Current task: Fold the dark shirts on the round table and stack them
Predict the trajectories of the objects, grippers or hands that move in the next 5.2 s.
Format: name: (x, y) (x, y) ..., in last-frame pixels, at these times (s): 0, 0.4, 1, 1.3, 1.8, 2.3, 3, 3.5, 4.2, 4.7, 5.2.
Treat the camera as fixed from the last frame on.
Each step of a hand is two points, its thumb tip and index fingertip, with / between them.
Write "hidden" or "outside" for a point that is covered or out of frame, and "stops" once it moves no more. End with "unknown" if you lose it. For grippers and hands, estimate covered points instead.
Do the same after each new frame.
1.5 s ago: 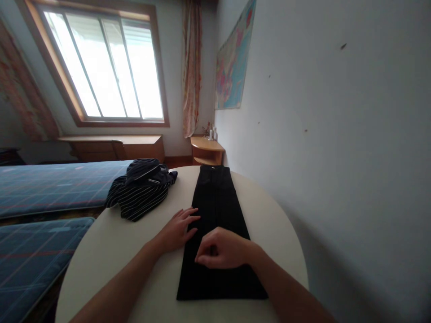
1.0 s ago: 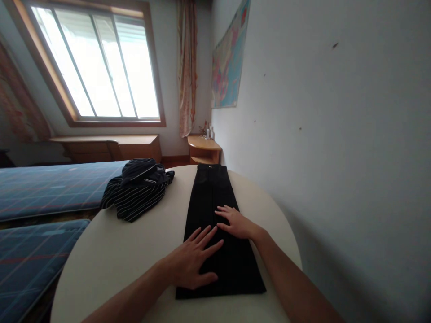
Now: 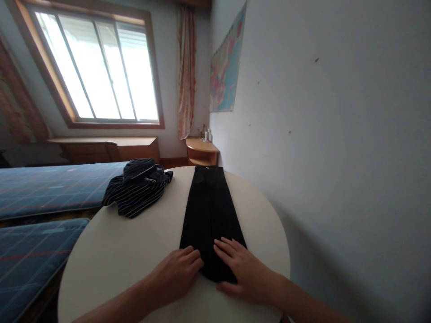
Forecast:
plain black polo shirt: (211, 217) (212, 220) (213, 222) (212, 222) (212, 220) (212, 227) (211, 208) (214, 241) (213, 243) (211, 238) (210, 232)
left hand: (197, 270)/(200, 272) (198, 268)/(202, 271) (198, 270)/(204, 271) (197, 290)/(207, 273) (179, 261)/(195, 256) (186, 253)/(197, 254) (194, 211)/(198, 205) (191, 249)/(198, 236) (196, 217)/(196, 217) (188, 190)/(192, 189) (193, 188)/(194, 188)
right hand: (219, 292)/(212, 247) (217, 274)/(213, 263) (216, 278)/(204, 267) (216, 275)/(214, 275) (235, 270)/(215, 249) (253, 270)/(229, 269) (227, 211)/(223, 206) (231, 245)/(228, 236) (222, 224)/(221, 222) (216, 216)/(219, 219) (216, 219)/(219, 220)

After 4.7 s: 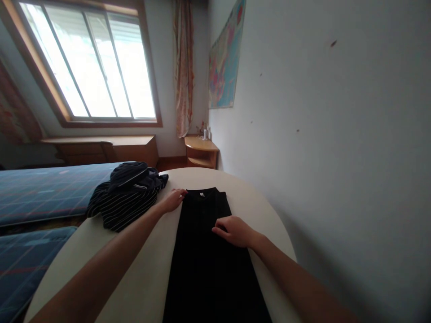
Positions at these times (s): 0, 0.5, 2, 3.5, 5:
plain black polo shirt: (207, 254) (207, 247) (200, 271) (200, 275) (199, 291)
left hand: (183, 197)/(187, 195) (189, 194)/(190, 194) (190, 243)/(193, 234) (182, 250)/(182, 242) (178, 228)/(180, 223)
right hand: (213, 230)/(217, 233) (214, 234)/(217, 233) (205, 247)/(208, 244) (220, 250)/(219, 246) (217, 225)/(214, 222)

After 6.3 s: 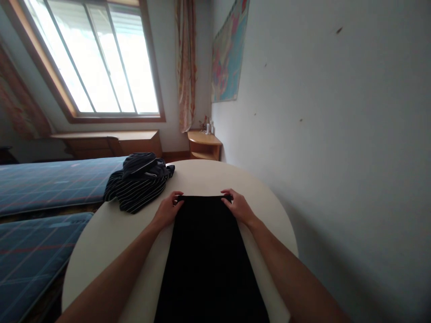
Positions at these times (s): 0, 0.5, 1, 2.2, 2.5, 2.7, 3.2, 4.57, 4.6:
plain black polo shirt: (207, 258) (206, 258) (206, 258) (218, 223) (216, 223) stops
left hand: (185, 200)/(184, 195) (182, 202)/(182, 194) (188, 202)/(187, 191) (210, 247)/(225, 225) (217, 262)/(233, 243) (223, 266)/(230, 247) (227, 254)/(236, 244) (207, 222)/(210, 213) (204, 219)/(207, 212)
right hand: (223, 198)/(221, 192) (214, 201)/(212, 194) (213, 204)/(212, 199) (230, 199)/(235, 192) (243, 196)/(247, 195) (243, 198)/(248, 200) (243, 199)/(244, 193) (240, 192)/(238, 185) (239, 191)/(237, 184)

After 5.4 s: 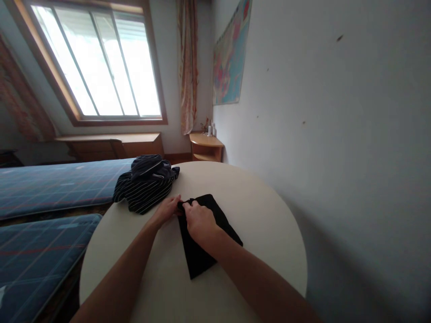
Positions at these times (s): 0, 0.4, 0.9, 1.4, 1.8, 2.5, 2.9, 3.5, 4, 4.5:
plain black polo shirt: (207, 233) (207, 233) (206, 233) (206, 233) (205, 236) (208, 236) (208, 235) (208, 233) (220, 218) (231, 209)
left hand: (186, 193)/(185, 203) (190, 206)/(185, 205) (187, 206)/(183, 208) (188, 205)/(183, 207) (188, 207)/(186, 205) (203, 213)/(200, 201) (201, 213)/(204, 204) (192, 203)/(195, 197) (189, 206)/(188, 199) (190, 211)/(190, 201)
right hand: (190, 214)/(185, 209) (180, 231)/(180, 220) (190, 233)/(186, 224) (192, 237)/(190, 222) (204, 217)/(200, 210) (215, 213)/(215, 201) (211, 210)/(215, 195) (187, 240)/(190, 214) (198, 237)/(199, 213) (204, 229)/(208, 209)

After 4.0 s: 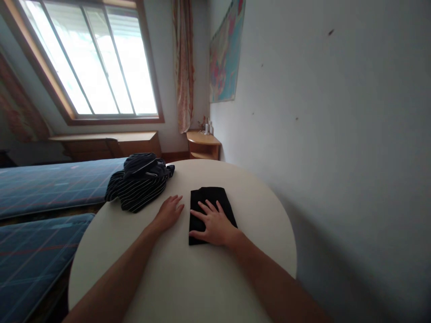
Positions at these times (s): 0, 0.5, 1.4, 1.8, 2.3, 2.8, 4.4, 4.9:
plain black polo shirt: (211, 214) (223, 205) (243, 176) (244, 177) (247, 174) stops
navy polo shirt with white piping: (141, 165) (141, 165) (141, 165) (141, 165) (141, 165) (141, 165) (202, 229) (203, 228)
left hand: (182, 204)/(182, 197) (184, 208)/(184, 199) (184, 209)/(184, 200) (183, 208)/(182, 198) (159, 187)/(155, 177) (141, 186)/(132, 177) (183, 191)/(191, 201) (195, 203)/(197, 197)
right hand: (189, 234)/(191, 211) (196, 226)/(200, 206) (236, 191)/(235, 181) (234, 193)/(238, 183) (223, 199)/(222, 192) (223, 199)/(222, 192) (216, 191)/(215, 187) (212, 195)/(209, 187)

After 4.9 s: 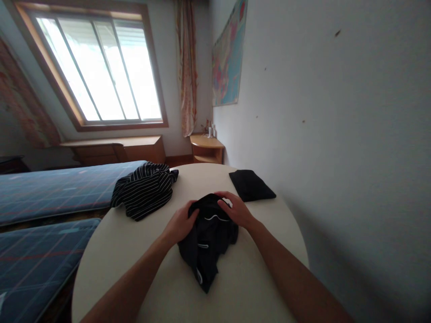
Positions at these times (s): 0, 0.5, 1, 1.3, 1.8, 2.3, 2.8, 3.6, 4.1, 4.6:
navy polo shirt with white piping: (207, 236) (208, 224) (219, 217) (213, 215) (208, 223) (210, 216) (213, 223) (209, 213) (205, 203) (204, 182)
left hand: (199, 210)/(202, 204) (190, 199)/(192, 197) (196, 210)/(199, 207) (181, 196)/(182, 191) (182, 194)/(181, 186) (175, 193)/(178, 192) (192, 214)/(190, 210) (184, 218)/(182, 204) (167, 186)/(167, 177) (176, 163)/(175, 150)
right hand: (217, 202)/(214, 194) (223, 194)/(226, 185) (235, 185)/(234, 183) (225, 196)/(223, 191) (234, 186)/(233, 188) (242, 181)/(238, 183) (240, 184)/(235, 182) (234, 200)/(229, 180) (242, 183)/(233, 165) (232, 155)/(226, 140)

